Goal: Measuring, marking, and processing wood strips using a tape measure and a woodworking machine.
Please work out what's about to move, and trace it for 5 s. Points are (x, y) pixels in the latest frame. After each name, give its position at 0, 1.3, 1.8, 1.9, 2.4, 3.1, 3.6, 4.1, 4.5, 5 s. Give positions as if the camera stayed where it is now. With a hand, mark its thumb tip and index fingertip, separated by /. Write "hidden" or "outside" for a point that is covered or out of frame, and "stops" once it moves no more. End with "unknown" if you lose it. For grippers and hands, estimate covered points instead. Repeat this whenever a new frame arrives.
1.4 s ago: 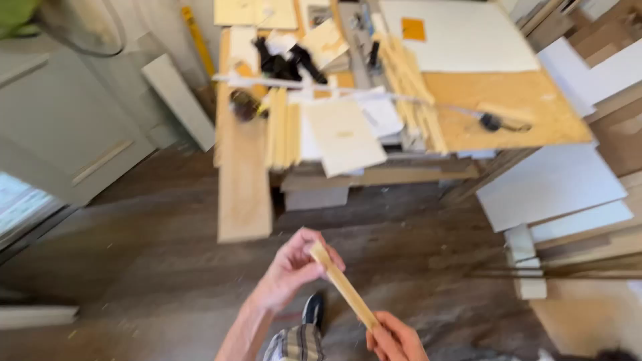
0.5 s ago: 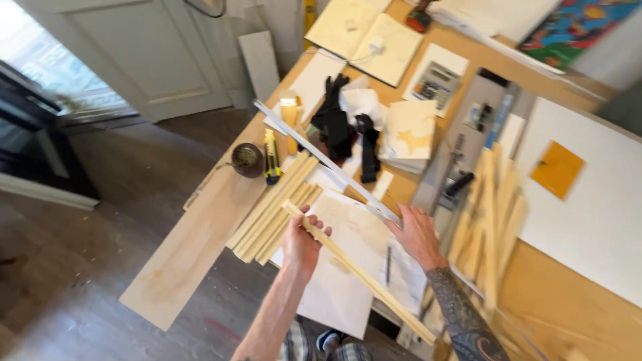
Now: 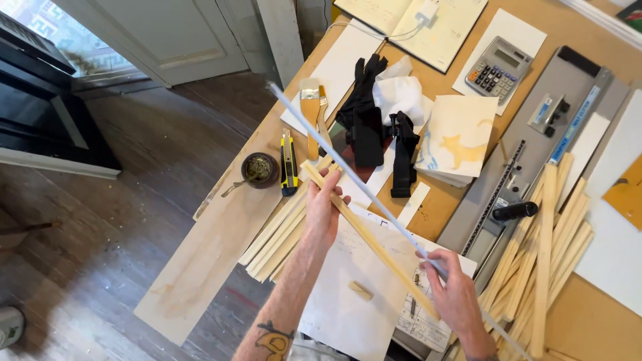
light wood moulding strip: (371, 242) (375, 219) (378, 223) (378, 223) (369, 217) (373, 218) outside outside outside outside
extended tape measure with black case: (406, 236) (421, 255) (426, 262) (426, 263) (437, 269) (451, 272) (422, 232) outside hidden hidden
left hand: (338, 172)/(329, 170) (331, 155)/(340, 143) (335, 156)/(342, 145) (334, 156)/(342, 145) (327, 152)/(329, 142) (328, 153)/(333, 134) (245, 346)/(244, 318) outside outside outside
right hand: (426, 267)/(428, 261) (456, 313)/(457, 294) (458, 318)/(458, 297) (458, 318)/(457, 297) (462, 320)/(463, 300) (465, 317)/(462, 295) (439, 255)/(438, 241) outside outside outside

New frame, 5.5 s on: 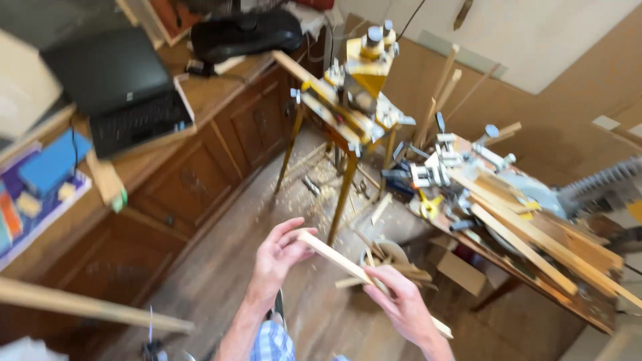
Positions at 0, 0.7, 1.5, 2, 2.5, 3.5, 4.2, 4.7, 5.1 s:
light wood moulding strip: (369, 280) (400, 122) (421, 133) (413, 134) (414, 127) (403, 132) stops
left hand: (306, 244)/(304, 221) (356, 54)/(353, 56) (376, 120)/(381, 120) (371, 126)/(379, 120) (377, 124)/(382, 114) (376, 142)/(375, 124) (374, 141)/(374, 122) (371, 129)/(376, 117) (370, 136)/(375, 122)
right hand: (366, 289)/(360, 269) (391, 129)/(390, 112) (408, 129)/(403, 126) (400, 134)/(399, 130) (385, 120)/(385, 115) (380, 119)/(377, 115) (376, 118)/(373, 111) stops

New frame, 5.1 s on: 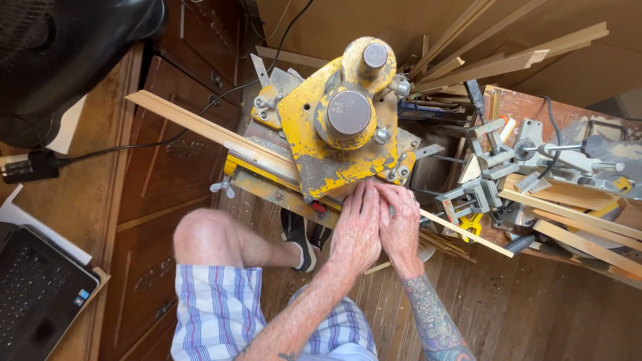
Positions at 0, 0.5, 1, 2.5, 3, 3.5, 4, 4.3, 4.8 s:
light wood moulding strip: (429, 216) (428, 216) (429, 216) (436, 222) (439, 223) (464, 248) (466, 244) (497, 256) (508, 260)
left hand: (377, 224)/(376, 190) (380, 224)/(377, 189) (381, 223)/(375, 189) (387, 230)/(374, 192) (392, 230)/(375, 192) (405, 265)/(409, 228) (401, 261)/(413, 231) (397, 239)/(396, 222) (413, 243)/(409, 219)
right hand: (380, 197)/(371, 184) (382, 197)/(371, 183) (382, 197)/(371, 183) (384, 202)/(372, 187) (382, 200)/(376, 186) (411, 233)/(416, 220) (414, 231)/(420, 223) (436, 246)/(442, 241) (448, 251)/(452, 248)

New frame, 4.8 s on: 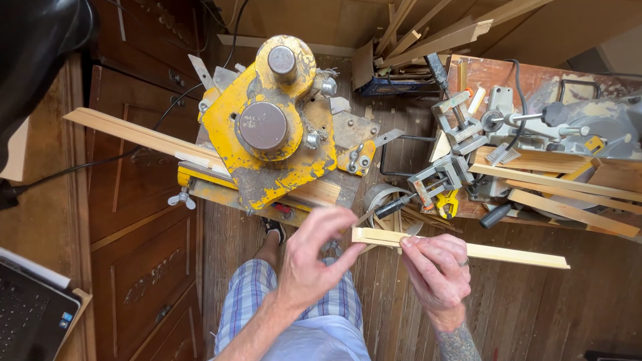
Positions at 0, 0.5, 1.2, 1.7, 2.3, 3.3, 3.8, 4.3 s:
light wood moulding strip: (459, 249) (495, 257) (474, 253) (473, 267) (478, 271) (407, 206) (403, 203) (401, 203)
left hand: (362, 244)/(356, 220) (369, 250)/(364, 240) (354, 244)/(348, 238) (367, 265)/(357, 259) (355, 255)/(355, 252) (353, 228)/(335, 186) stops
right hand: (403, 244)/(405, 241) (419, 251)/(418, 252) (406, 247)/(403, 246) (405, 263)/(406, 264) (410, 272)/(411, 273) (350, 186)/(342, 179) (344, 186)/(338, 177) (342, 187)/(336, 177)

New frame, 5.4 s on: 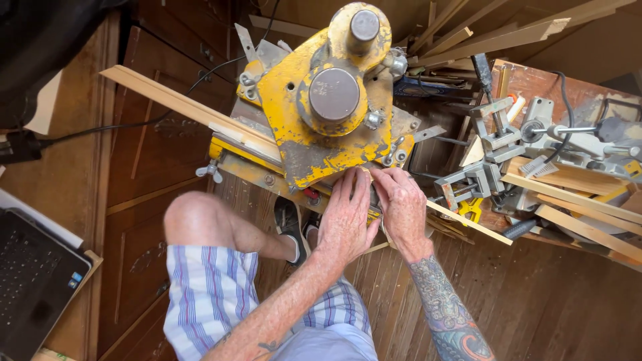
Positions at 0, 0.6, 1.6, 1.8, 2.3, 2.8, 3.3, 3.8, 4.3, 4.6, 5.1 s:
light wood moulding strip: (431, 206) (431, 205) (433, 207) (434, 209) (440, 213) (532, 339) outside outside outside hidden outside
left hand: (381, 221)/(365, 176) (382, 220)/(365, 176) (382, 222)/(368, 176) (382, 222)/(367, 177) (382, 224)/(369, 178) (420, 338)/(410, 306) outside outside outside unknown
right hand: (376, 182)/(368, 173) (375, 182)/(367, 174) (378, 184)/(369, 177) (377, 185)/(370, 177) (378, 185)/(372, 177) (461, 316)/(475, 324) outside outside outside outside outside

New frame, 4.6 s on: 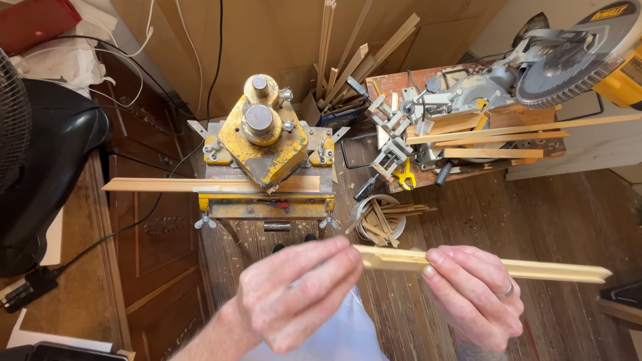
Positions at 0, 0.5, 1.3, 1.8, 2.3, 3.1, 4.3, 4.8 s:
light wood moulding strip: (480, 267) (375, 256) (288, 273) (442, 331) outside outside outside outside
yellow swivelling mitre cutter head: (261, 135) (261, 135) (259, 146) (277, 164) hidden hidden hidden hidden
left hand: (357, 275)/(361, 267) (300, 253)/(298, 236) (240, 261)/(246, 240) (377, 269)/(368, 256) outside outside outside outside
right hand: (428, 272)/(427, 271) (319, 275)/(322, 248) (283, 181)/(274, 178) (431, 351)/(430, 316) outside outside outside outside

